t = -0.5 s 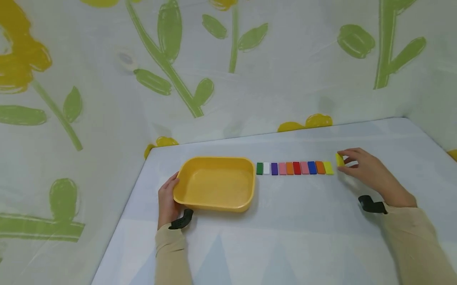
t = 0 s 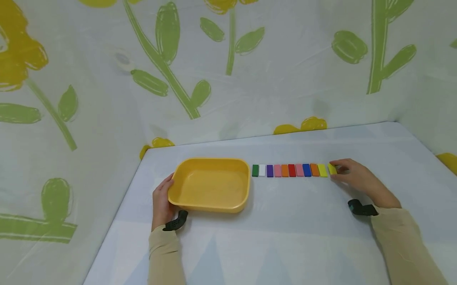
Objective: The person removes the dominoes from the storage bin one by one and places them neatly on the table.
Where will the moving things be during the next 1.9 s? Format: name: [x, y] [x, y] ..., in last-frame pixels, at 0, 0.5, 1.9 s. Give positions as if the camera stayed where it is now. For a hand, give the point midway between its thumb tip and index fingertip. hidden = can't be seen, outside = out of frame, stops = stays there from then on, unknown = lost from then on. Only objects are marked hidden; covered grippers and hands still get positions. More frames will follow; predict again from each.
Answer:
left hand: [171, 176] [170, 175] [161, 175]

